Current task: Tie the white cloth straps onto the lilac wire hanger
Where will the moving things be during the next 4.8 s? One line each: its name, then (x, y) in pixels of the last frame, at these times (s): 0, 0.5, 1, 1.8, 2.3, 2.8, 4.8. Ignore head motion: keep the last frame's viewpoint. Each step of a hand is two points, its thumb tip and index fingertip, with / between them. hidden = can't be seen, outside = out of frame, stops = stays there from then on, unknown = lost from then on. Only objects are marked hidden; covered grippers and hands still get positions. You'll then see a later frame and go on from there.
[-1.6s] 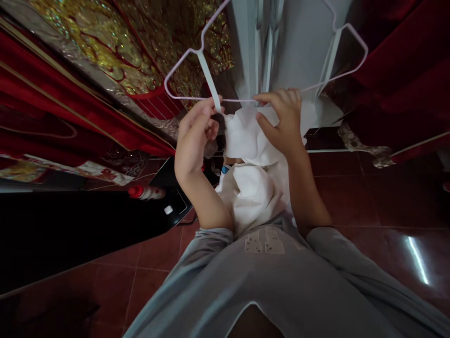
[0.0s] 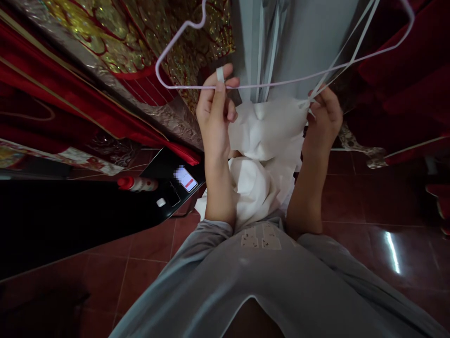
lilac wire hanger: (281, 83) (278, 86) (276, 87) (278, 84) (287, 86) (289, 90) (272, 85)
left hand: (219, 81)/(233, 71) (207, 79)/(219, 78) (212, 82)/(220, 81) (208, 103)/(208, 88) (190, 85)/(171, 52) (176, 33)/(168, 20) (189, 84)/(190, 80)
right hand: (312, 114)/(317, 91) (324, 97)/(321, 84) outside (270, 98)/(279, 61) (277, 104)/(288, 63) (269, 110)/(277, 74) (349, 27)/(354, 1)

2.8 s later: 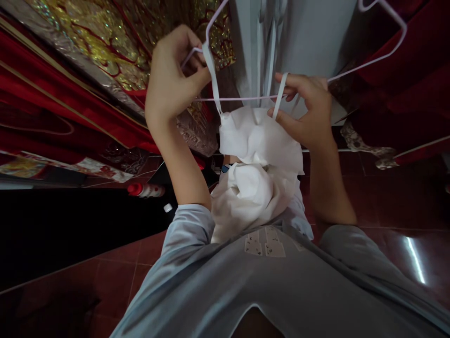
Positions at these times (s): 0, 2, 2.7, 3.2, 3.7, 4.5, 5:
lilac wire hanger: (287, 95) (270, 91) (271, 98) (263, 95) (266, 94) (267, 95) (259, 96)
left hand: (179, 49)/(171, 38) (192, 94)/(192, 91) (160, 67)/(199, 60) (174, 104)/(183, 94) (212, 91)/(227, 96) (211, 92)/(226, 99) (210, 84)/(224, 98)
right hand: (268, 114)/(275, 80) (343, 32)/(346, 7) (267, 116)/(268, 99) (261, 118)/(259, 94) unknown

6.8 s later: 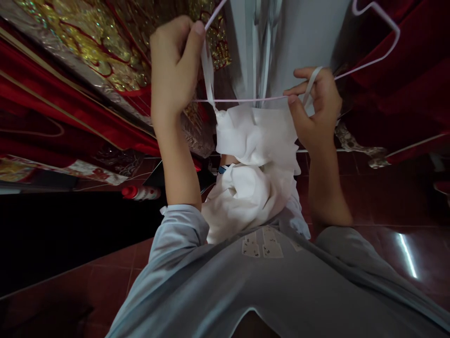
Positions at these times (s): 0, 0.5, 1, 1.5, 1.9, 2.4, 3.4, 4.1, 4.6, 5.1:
lilac wire hanger: (284, 97) (282, 96) (274, 91) (270, 92) (270, 91) (272, 96) (260, 94) (264, 96) (268, 95) (275, 93)
white garment with straps: (255, 165) (260, 166) (260, 161) (260, 159) (259, 161) (255, 163) (256, 163) (260, 162) (264, 159) (260, 164)
left hand: (92, 0)/(116, 5) (185, 87)/(192, 92) (175, 92)/(197, 97) (178, 90)/(197, 97) (180, 90)/(201, 99) (213, 105)/(218, 107) (199, 97)/(214, 93) (210, 95)/(221, 102) (211, 95)/(221, 103) (214, 97)/(227, 102)
right hand: (292, 101)/(294, 79) (296, 98)/(277, 88) (355, 75)/(370, 61) (340, 61)/(361, 12) (329, 66)/(319, 47) (255, 109)/(253, 102) (257, 111)/(249, 97) (337, 65)/(324, 64) (434, 31)/outside (278, 105)/(280, 80)

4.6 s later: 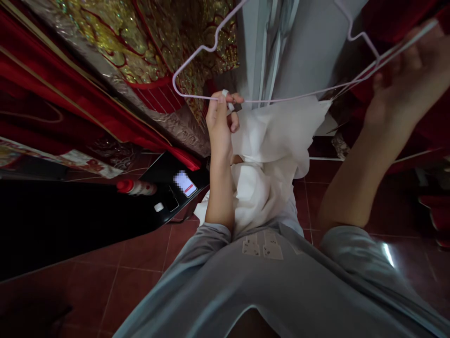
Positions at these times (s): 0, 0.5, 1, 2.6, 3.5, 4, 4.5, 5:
lilac wire hanger: (276, 100) (283, 99) (287, 103) (282, 99) (280, 101) (287, 107) (288, 108) (283, 105)
white garment with straps: (266, 161) (263, 166) (258, 166) (266, 164) (262, 164) (259, 165) (258, 166) (254, 165)
left hand: (220, 95)/(230, 104) (224, 97)/(236, 103) (182, 111)/(182, 107) (222, 93)/(225, 98) (218, 95)/(227, 99) (224, 94)/(231, 105) (172, 61)/(222, 61) (215, 102)/(228, 100)
right hand: (427, 58)/(419, 29) (284, 110)/(289, 88) (283, 115)/(289, 94) (388, 88)/(418, 63) (337, 70)/(348, 45) (271, 125)/(272, 107) (276, 124)/(275, 107) (272, 121)/(270, 104)

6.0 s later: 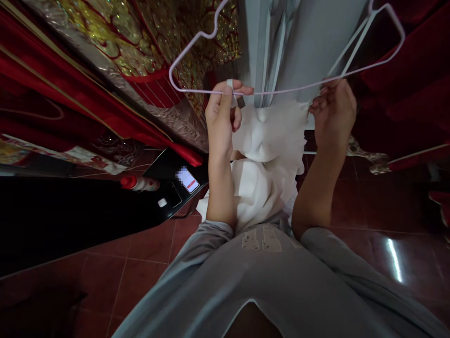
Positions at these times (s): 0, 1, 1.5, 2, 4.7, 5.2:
lilac wire hanger: (283, 91) (279, 92) (289, 89) (300, 92) (282, 88) (292, 94)
left hand: (227, 82)/(240, 87) (222, 83)/(237, 85) (216, 92)/(226, 88) (178, 99)/(167, 86) (202, 84)/(209, 86) (225, 100)/(227, 96)

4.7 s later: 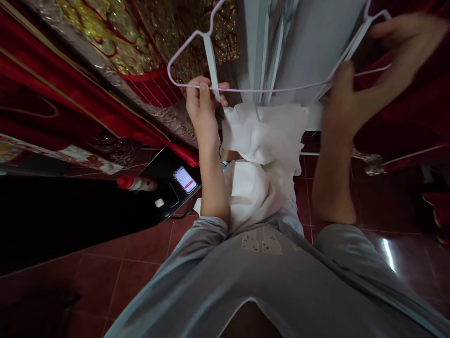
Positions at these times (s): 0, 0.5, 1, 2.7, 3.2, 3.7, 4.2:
lilac wire hanger: (280, 90) (289, 96) (279, 96) (277, 94) (288, 93) (297, 92) (300, 93)
left hand: (200, 85)/(208, 87) (223, 101)/(225, 97) (140, 48)/(187, 19) (216, 92)/(223, 94) (220, 93)/(227, 94) (185, 109)/(178, 90) (225, 61)/(221, 45)
right hand: (338, 76)/(359, 44) (270, 114)/(272, 98) (272, 115)/(271, 99) (372, 23)/outside (362, 69)/(359, 42) (296, 97)/(304, 55) (301, 91)/(304, 55)

